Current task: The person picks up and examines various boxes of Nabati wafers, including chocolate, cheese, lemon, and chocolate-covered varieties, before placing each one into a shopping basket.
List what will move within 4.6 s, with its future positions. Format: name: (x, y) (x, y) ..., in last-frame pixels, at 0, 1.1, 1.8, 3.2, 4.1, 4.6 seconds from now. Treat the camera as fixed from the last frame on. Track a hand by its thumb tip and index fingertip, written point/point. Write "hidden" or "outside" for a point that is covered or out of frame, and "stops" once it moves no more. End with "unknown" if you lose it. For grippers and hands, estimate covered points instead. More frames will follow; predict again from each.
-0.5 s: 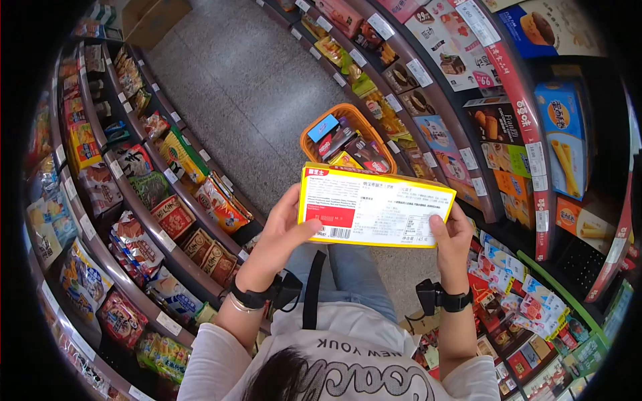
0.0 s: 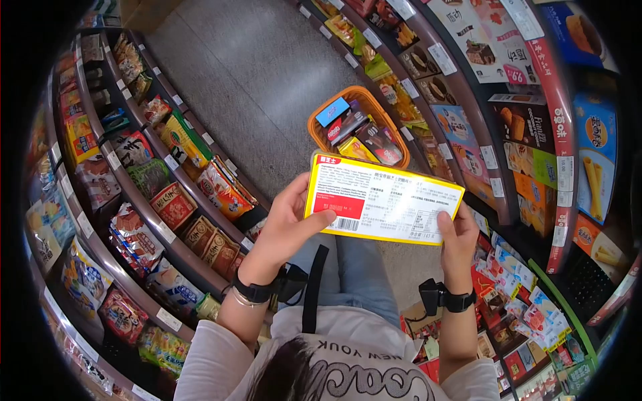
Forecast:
yellow Nabati cheese wafer box: (383, 200) (358, 164) (342, 130) (336, 129) stops
left hand: (336, 214)/(330, 175) (337, 166)/(338, 155) (335, 145)/(332, 144) unknown
right hand: (437, 215)/(440, 195) (383, 172)/(393, 156) (357, 130)/(363, 119) unknown

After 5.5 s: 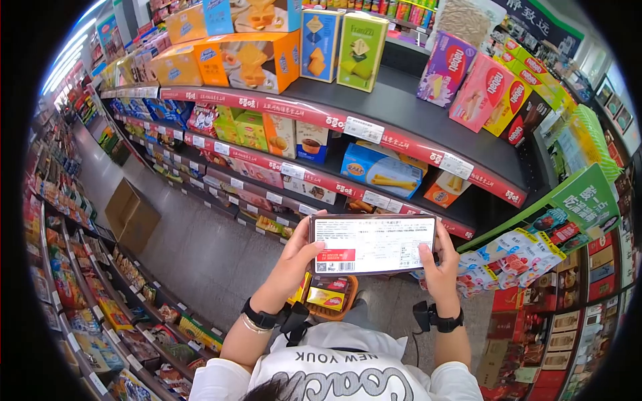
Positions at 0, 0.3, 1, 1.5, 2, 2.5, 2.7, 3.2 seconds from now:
dark brown Nabati chocolate wafer box: (373, 244) (352, 262) (302, 260) (300, 279) (314, 288) (294, 279) stops
left hand: (323, 243)/(325, 213) (315, 282)/(300, 218) (276, 258)/(269, 237) (275, 273)/(280, 278) (298, 296)/(304, 299) (295, 291)/(294, 293) (290, 292)/(288, 291) (292, 293)/(288, 294)
right hand: (421, 245)/(434, 218) (408, 258)/(422, 232) (357, 271)/(373, 243) (327, 285)/(331, 266) (325, 283)/(326, 276) (304, 271)/(301, 263) stops

